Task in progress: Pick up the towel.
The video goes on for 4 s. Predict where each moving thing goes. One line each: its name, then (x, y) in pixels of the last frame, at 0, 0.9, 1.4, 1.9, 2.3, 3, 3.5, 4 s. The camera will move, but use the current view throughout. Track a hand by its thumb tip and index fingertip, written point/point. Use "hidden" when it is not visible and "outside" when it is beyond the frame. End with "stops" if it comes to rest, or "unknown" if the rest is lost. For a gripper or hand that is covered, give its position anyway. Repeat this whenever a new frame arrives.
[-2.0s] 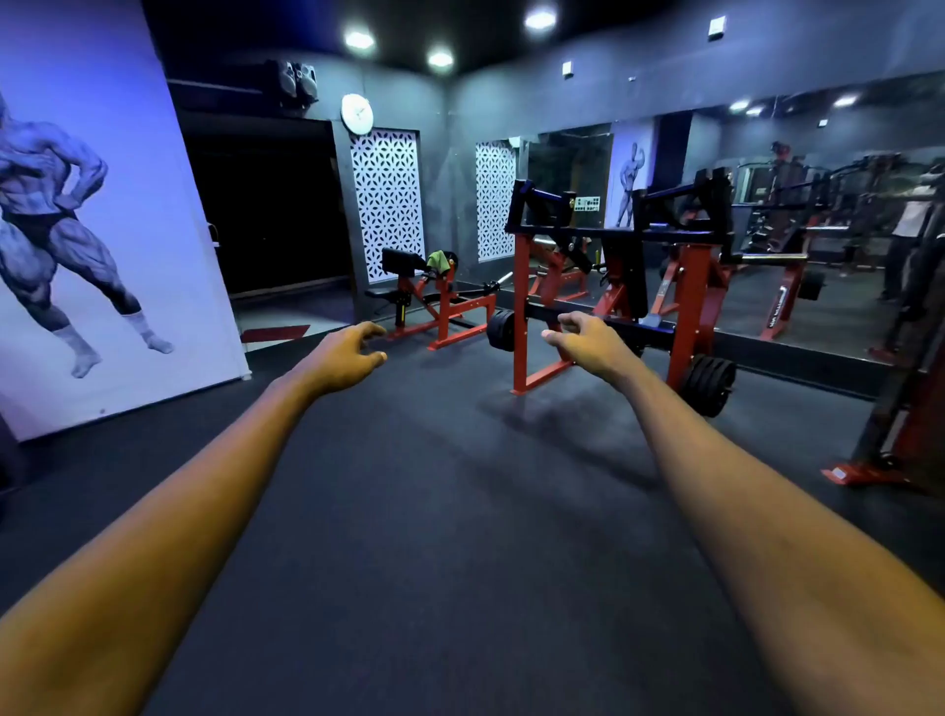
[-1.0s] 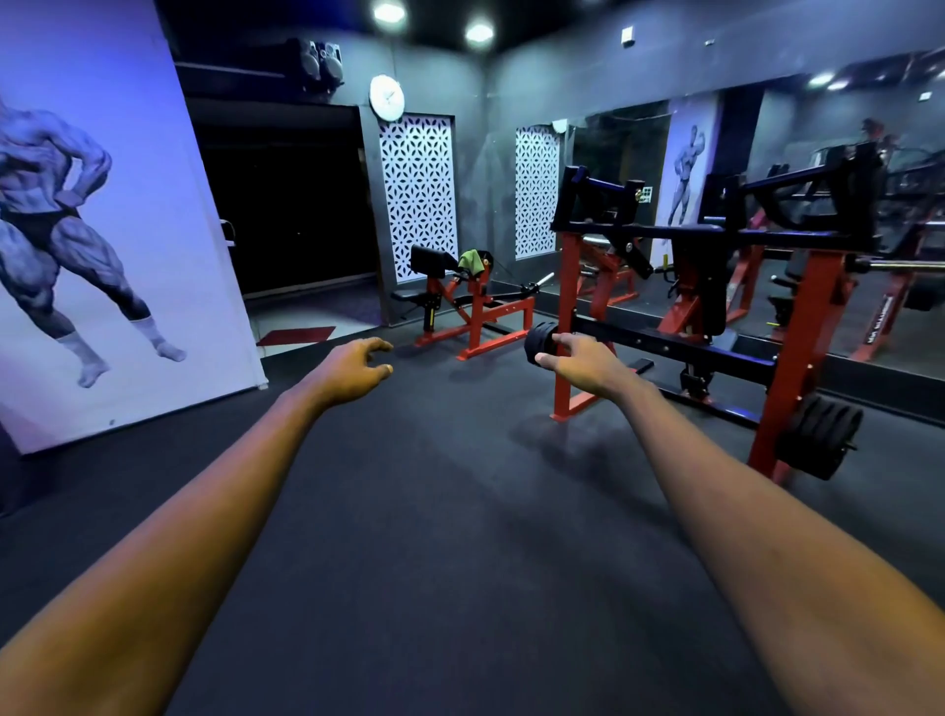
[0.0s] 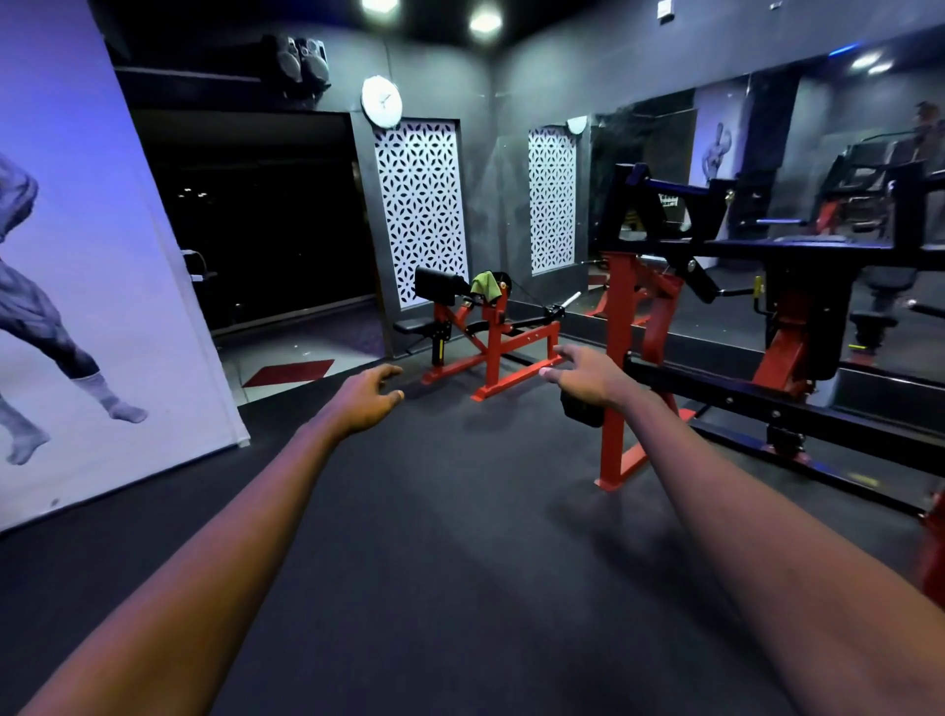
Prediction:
left hand: (402, 396)/(399, 373) (428, 303)/(426, 295) (443, 282)/(442, 278) (444, 270)/(444, 267) (449, 262)/(450, 260) (460, 260)/(461, 259) (461, 263)/(462, 262) (460, 269)/(460, 268)
right hand: (543, 371)/(553, 349) (494, 297)/(502, 291) (491, 277)/(496, 274) (483, 270)/(487, 267) (481, 262)/(485, 260) (485, 257)/(487, 256) (486, 264)/(488, 265) (487, 274)/(488, 275)

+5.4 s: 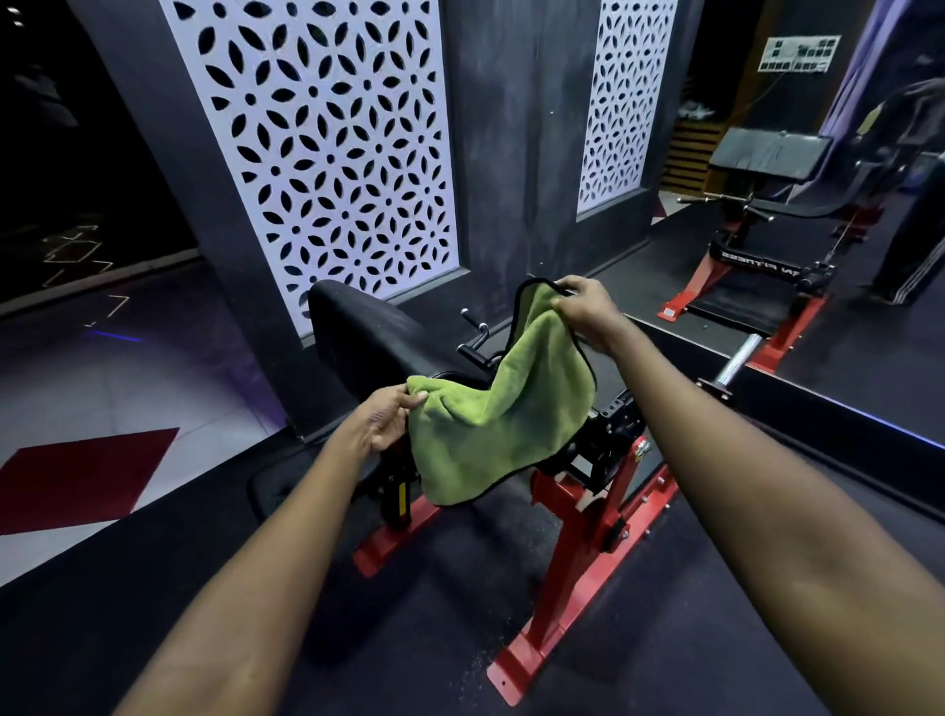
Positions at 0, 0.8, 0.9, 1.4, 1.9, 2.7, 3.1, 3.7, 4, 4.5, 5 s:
green and grey towel: (505, 406) (448, 391) (452, 399) (440, 387) (434, 380) (415, 373) (416, 365) (365, 359) (367, 389) (349, 422) (322, 416)
left hand: (427, 402)/(438, 395) (364, 367)/(360, 349) (358, 368)/(346, 356) (343, 366)/(329, 369) (379, 305)/(372, 339) (382, 315)/(398, 313) (393, 380)/(388, 367) (332, 314)/(361, 338) (345, 377)/(345, 339) (260, 416)/(255, 405) (230, 429)/(240, 421)
right hand: (559, 308)/(545, 295) (564, 333)/(557, 338) (560, 322)/(548, 329) (550, 322)/(560, 336) (469, 294)/(487, 310) (404, 341)/(413, 321) (420, 315)/(420, 305) (376, 380)/(361, 352) (371, 395)/(384, 345) (332, 414)/(351, 385) (310, 403)/(311, 372)

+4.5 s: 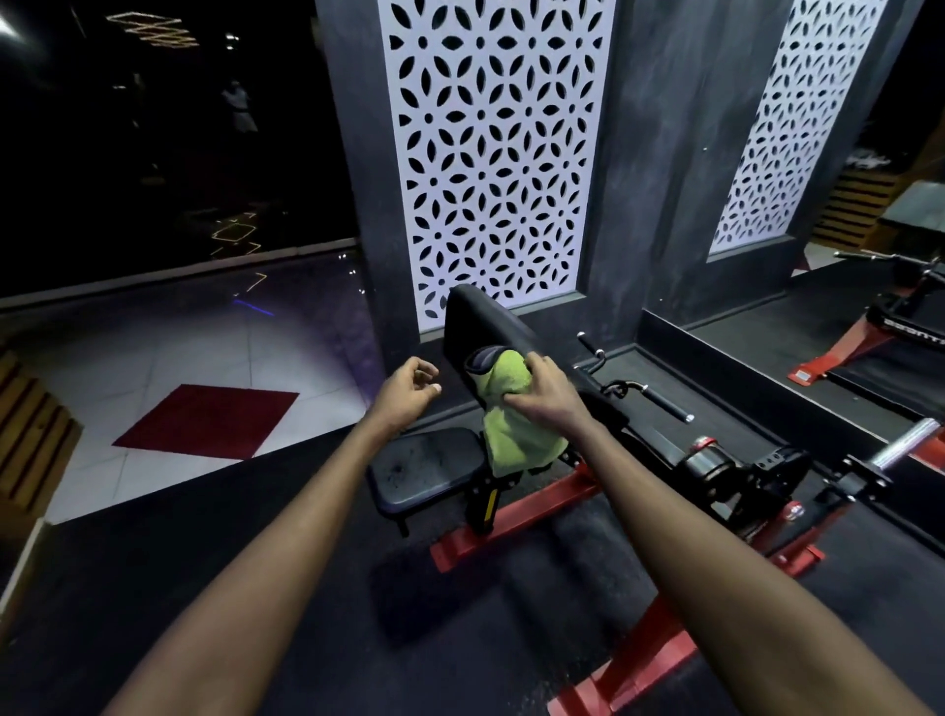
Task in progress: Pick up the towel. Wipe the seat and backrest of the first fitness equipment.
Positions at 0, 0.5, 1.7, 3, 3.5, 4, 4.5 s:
green and grey towel: (511, 413) (466, 402) (423, 442) (384, 471) (379, 482) (387, 484) (407, 478)
left hand: (435, 392)/(433, 381) (391, 399)/(399, 393) (366, 436)/(371, 430) (354, 432)/(373, 448) (356, 431)/(373, 448) (370, 447)/(374, 447) (372, 456)/(369, 447)
right hand: (502, 403)/(520, 379) (463, 389)/(466, 362) (426, 433)/(437, 425) (369, 488)/(379, 457) (365, 499)/(368, 470) (375, 498)/(385, 468) (397, 485)/(410, 460)

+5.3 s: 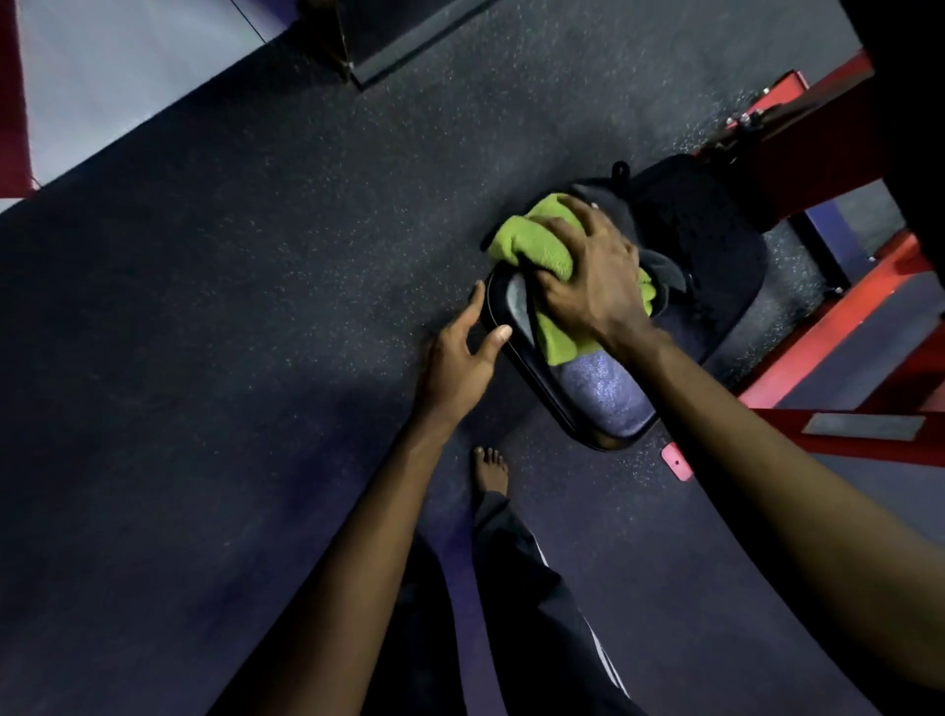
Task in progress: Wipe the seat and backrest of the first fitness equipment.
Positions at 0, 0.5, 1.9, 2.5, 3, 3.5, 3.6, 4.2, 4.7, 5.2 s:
green and grey towel: (573, 272) (569, 321) (623, 264) (616, 252) (622, 273) (637, 255) (652, 224) (678, 207) (695, 251) (701, 288)
left hand: (503, 331)/(480, 291) (427, 284)/(468, 286) (522, 244)/(522, 250) (520, 248)/(521, 246) (543, 235)/(545, 241) (559, 224)/(557, 236) (557, 221)/(553, 233) (597, 230)/(583, 201) (596, 233)/(583, 199) (615, 216)/(608, 180)
right hand: (530, 270)/(533, 217) (543, 354)/(527, 294) (581, 257)/(594, 215) (583, 247)/(595, 201) (588, 269)/(609, 223) (615, 224)/(636, 187) (619, 208)/(638, 172) (645, 183)/(667, 160) (674, 230)/(708, 206) (682, 263)/(723, 239)

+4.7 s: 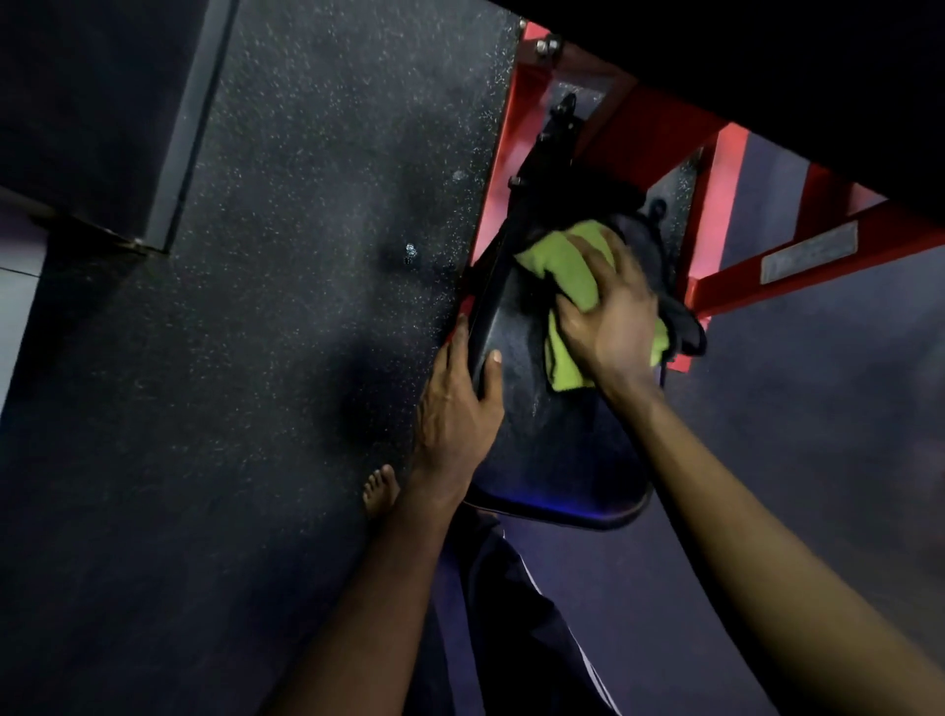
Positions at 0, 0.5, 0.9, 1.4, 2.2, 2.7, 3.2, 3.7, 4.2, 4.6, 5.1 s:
green and grey towel: (594, 301) (620, 330) (624, 278) (647, 296) (651, 460) (652, 415) (632, 312) (648, 432) (624, 501) (542, 514) (496, 507)
left hand: (497, 356)/(460, 318) (502, 324)/(470, 283) (527, 271)/(506, 233) (558, 275)/(521, 224) (565, 283)/(540, 227) (546, 269)/(524, 230) (529, 285)/(522, 238) (543, 318)/(518, 265) (504, 333)/(498, 287) (510, 346)/(509, 290) (499, 340)/(502, 289)
right hand: (563, 297)/(577, 245) (590, 320)/(610, 266) (595, 267)/(605, 213) (624, 292)/(644, 240) (617, 452)/(666, 394) (620, 404)/(657, 347) (598, 307)/(604, 246) (626, 409)/(670, 364) (597, 491)/(657, 462) (477, 518)/(552, 469) (469, 495)/(516, 439)

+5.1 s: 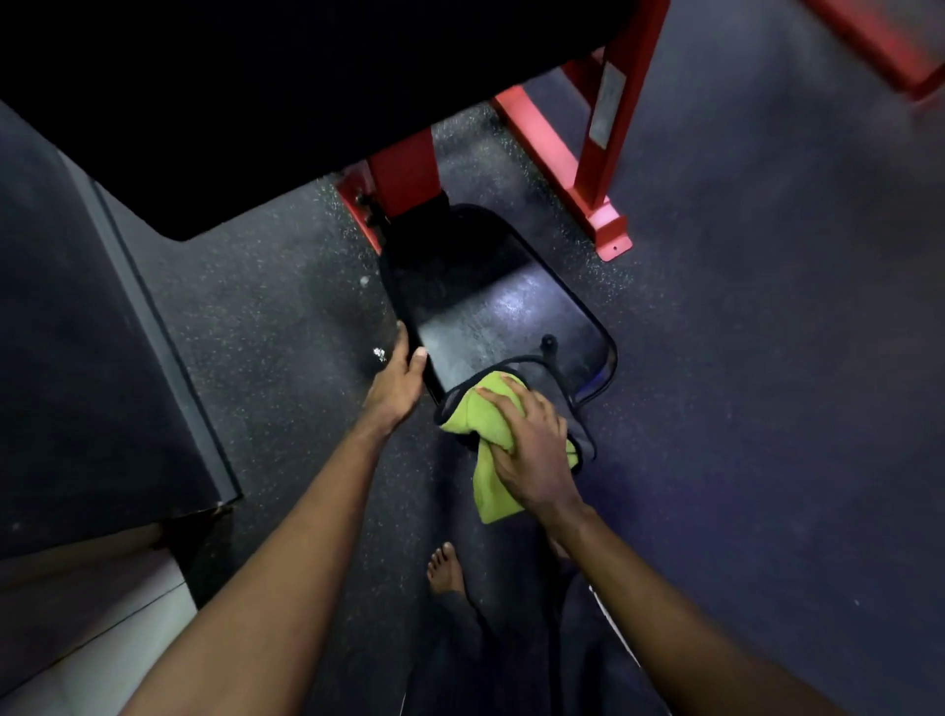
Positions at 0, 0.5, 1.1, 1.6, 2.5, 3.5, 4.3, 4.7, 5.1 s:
green and grey towel: (508, 434) (458, 262) outside outside outside outside outside outside (14, 144)
left hand: (426, 347)/(406, 321) (318, 220)/(337, 205) outside outside outside outside outside outside outside
right hand: (487, 441)/(481, 387) (454, 217)/(467, 159) outside outside outside outside outside outside (10, 192)/outside

